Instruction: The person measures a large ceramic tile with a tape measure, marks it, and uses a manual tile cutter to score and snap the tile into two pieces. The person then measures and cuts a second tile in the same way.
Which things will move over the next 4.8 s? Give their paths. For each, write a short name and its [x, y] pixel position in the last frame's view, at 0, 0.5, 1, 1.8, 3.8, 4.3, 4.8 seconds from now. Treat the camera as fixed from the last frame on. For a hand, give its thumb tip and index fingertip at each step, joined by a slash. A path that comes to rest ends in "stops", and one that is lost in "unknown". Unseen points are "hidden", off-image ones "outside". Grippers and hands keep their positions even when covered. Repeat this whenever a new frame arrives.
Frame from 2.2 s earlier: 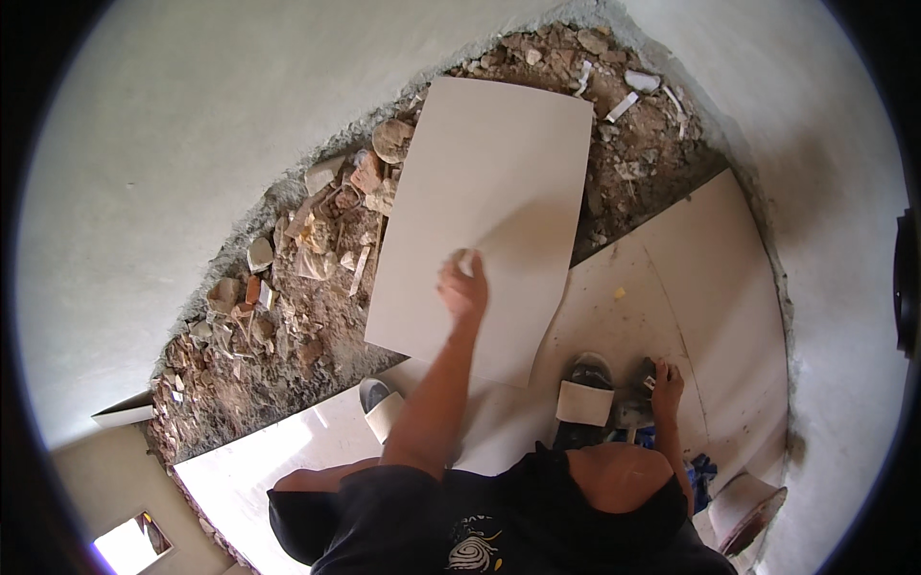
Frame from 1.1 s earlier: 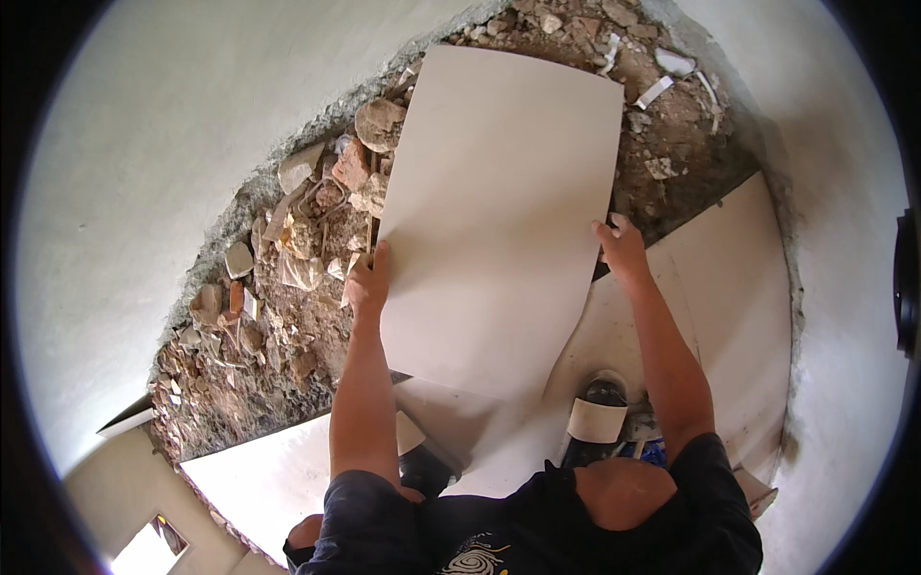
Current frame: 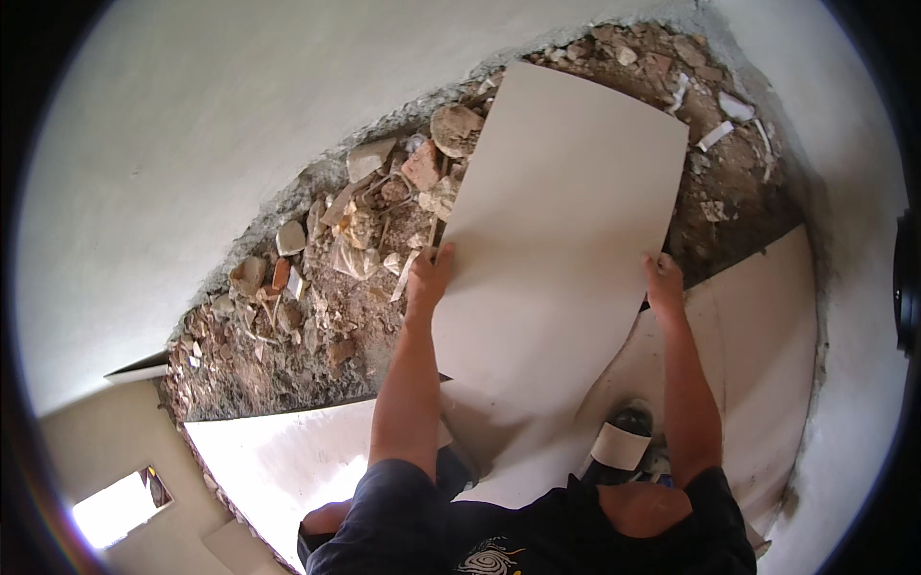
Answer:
beige tile with a curved cut edge: [554, 244] [551, 241] [555, 237] [234, 306] [237, 281] [181, 303] [181, 303]
black and orange tape measure: [682, 425] [682, 425] [682, 425] [682, 425] [682, 425] [682, 425] [694, 408]
left hand: [451, 246]/[442, 258] [450, 244]/[442, 267] [450, 238]/[441, 264] [120, 295]/[151, 292] [202, 310]/[202, 309] [238, 310]/[236, 291] [542, 298]/[532, 265]
right hand: [644, 254]/[647, 259] [642, 253]/[647, 261] [643, 254]/[648, 262] [556, 225]/[604, 147] [394, 225]/[420, 194] [706, 415]/[732, 421] [686, 403]/[701, 391]

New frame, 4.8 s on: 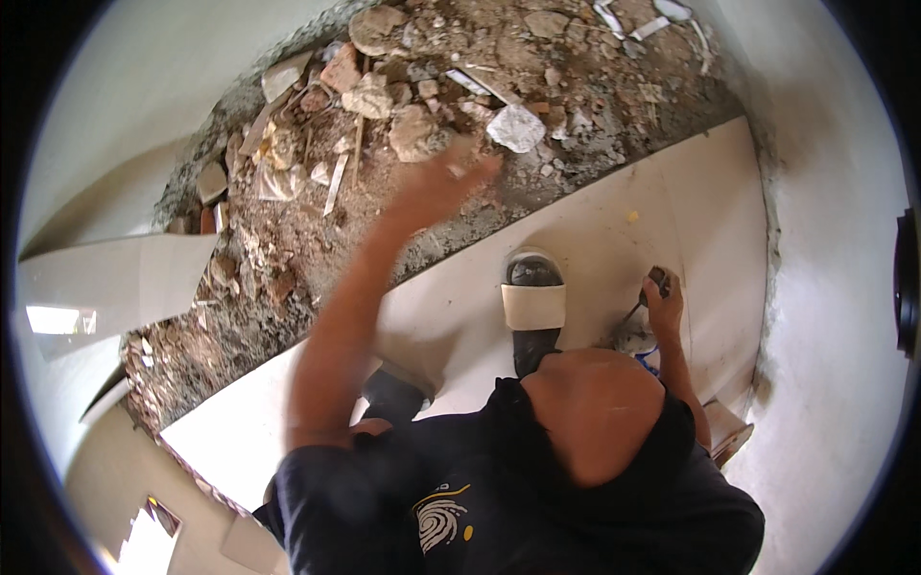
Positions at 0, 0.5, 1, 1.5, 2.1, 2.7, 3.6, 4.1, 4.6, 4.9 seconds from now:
black and orange tape measure: [658, 283] [432, 212] [424, 292] [423, 278] [430, 274] [440, 302] [444, 327] [445, 311] [442, 352] [451, 371]
left hand: [486, 174]/[470, 146] [416, 230]/[413, 210] [404, 263]/[428, 259] [414, 276]/[427, 261] [444, 281]/[426, 262] [446, 286]/[441, 269] [429, 299]/[440, 297] [419, 286]/[436, 287] [426, 323]/[441, 324] [440, 340]/[459, 347]
right hand: [648, 280]/[660, 268] [424, 214]/[437, 193] [441, 304]/[419, 264] [425, 277]/[422, 260] [419, 263]/[431, 250] [438, 272]/[444, 265] [394, 63]/[402, 58] [416, 258]/[423, 254] [391, 253]/[404, 255] [356, 192]/[368, 188]

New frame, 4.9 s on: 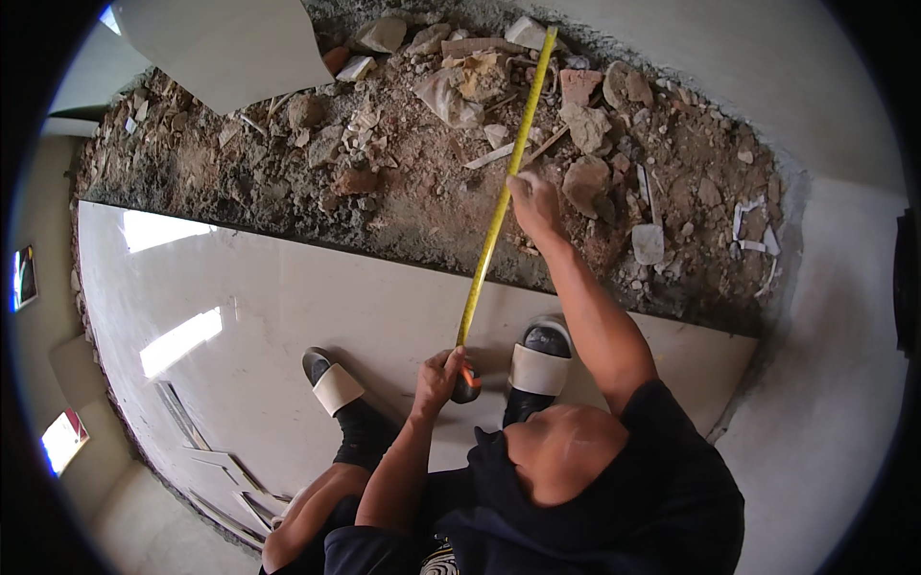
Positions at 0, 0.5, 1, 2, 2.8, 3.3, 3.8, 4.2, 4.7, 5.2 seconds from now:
black and orange tape measure: [463, 384] [484, 355] [463, 353] [455, 344] stops
left hand: [463, 349]/[465, 365] [473, 320]/[477, 341] [450, 320]/[458, 342] [443, 309]/[445, 330] stops
right hand: [511, 176]/[512, 181] [512, 148]/[515, 150] [472, 144]/[475, 150] [472, 142]/[478, 145] [475, 141]/[483, 147] [476, 139]/[484, 140] [476, 139]/[484, 140] [473, 141]/[478, 144] stops

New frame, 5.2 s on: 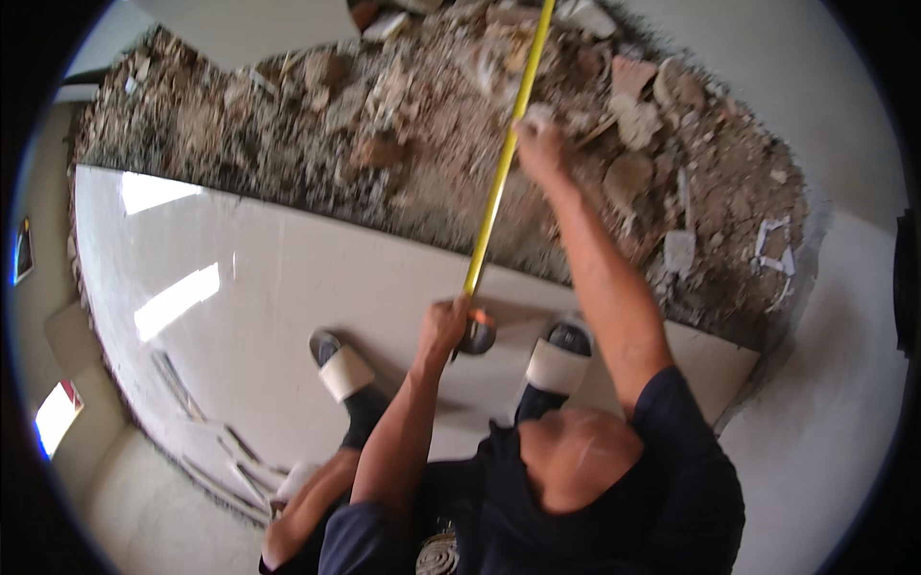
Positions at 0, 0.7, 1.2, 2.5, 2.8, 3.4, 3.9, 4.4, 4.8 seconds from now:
black and orange tape measure: [476, 332] [476, 333] [473, 332] [474, 336] [474, 330] [461, 334] [488, 357] [535, 332] [482, 310]
left hand: [467, 299]/[470, 317] [465, 292]/[467, 315] [467, 293]/[469, 314] [464, 296]/[466, 316] [464, 289]/[467, 309] [453, 294]/[457, 310] [485, 319]/[472, 327] [549, 303]/[534, 303] [513, 284]/[491, 284]
right hand: [515, 121]/[518, 126] [518, 114]/[523, 116] [516, 121]/[518, 125] [518, 122]/[520, 126] [518, 117]/[520, 123] [501, 124]/[497, 134] [617, 212]/[600, 210] [661, 264]/[642, 263] [645, 263]/[628, 269]

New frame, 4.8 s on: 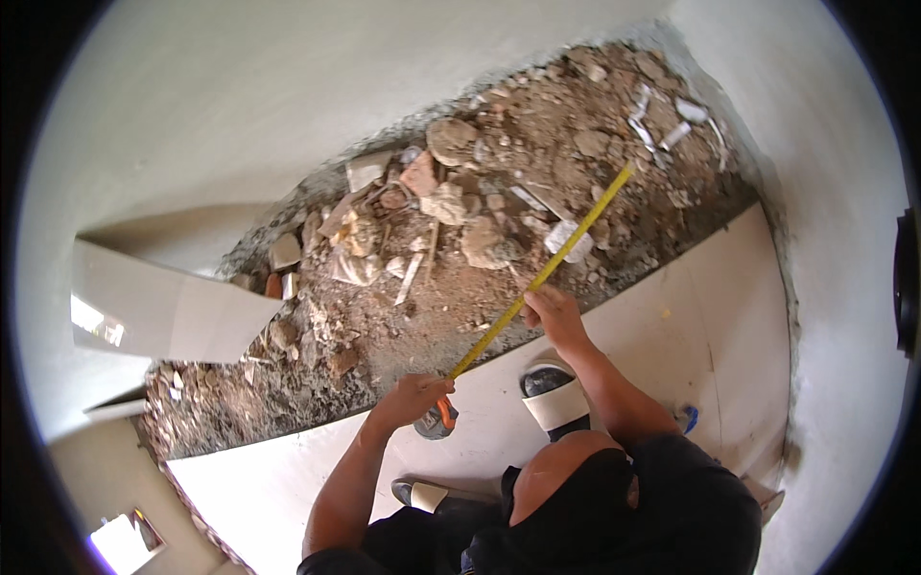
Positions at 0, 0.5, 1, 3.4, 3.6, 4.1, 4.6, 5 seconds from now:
black and orange tape measure: [436, 417] [333, 466] hidden outside outside hidden outside hidden
left hand: [448, 387]/[445, 394] [335, 433]/[347, 436] unknown
right hand: [528, 291]/[525, 305] [644, 282]/[643, 297] [777, 469]/[802, 453] outside outside outside unknown

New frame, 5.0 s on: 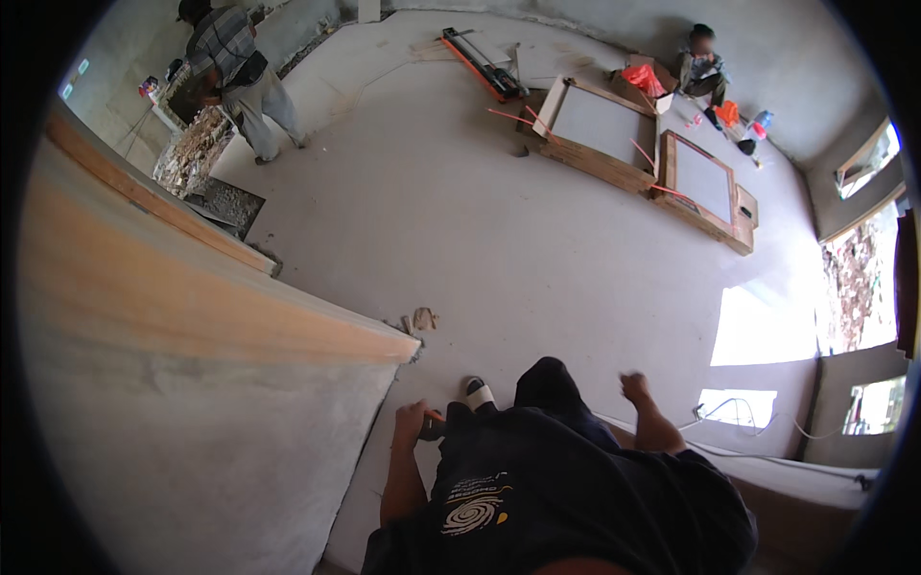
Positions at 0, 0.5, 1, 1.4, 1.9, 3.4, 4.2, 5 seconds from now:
black and orange tape measure: [430, 427] [433, 281] [441, 142] [511, 101] [544, 150] [509, 101] [378, 55] [364, 12]
large square tile with ribbed back: [604, 126] [604, 126] [604, 126] [604, 126] [604, 126] [589, 95] [450, 45] [410, 14]
left hand: [423, 403]/[428, 412] [421, 259]/[428, 267] [447, 123]/[447, 133] [520, 90]/[516, 97] [550, 140]/[539, 143] [534, 105]/[516, 116] [397, 49]/[395, 59] [374, 9]/[373, 13]
right hand: [619, 393]/[622, 386] [629, 272]/[631, 273] [582, 197]/[587, 209] [615, 191]/[617, 204] [643, 171]/[649, 173] [681, 158]/[682, 171] [549, 67]/[564, 88] [479, 43]/[491, 51]

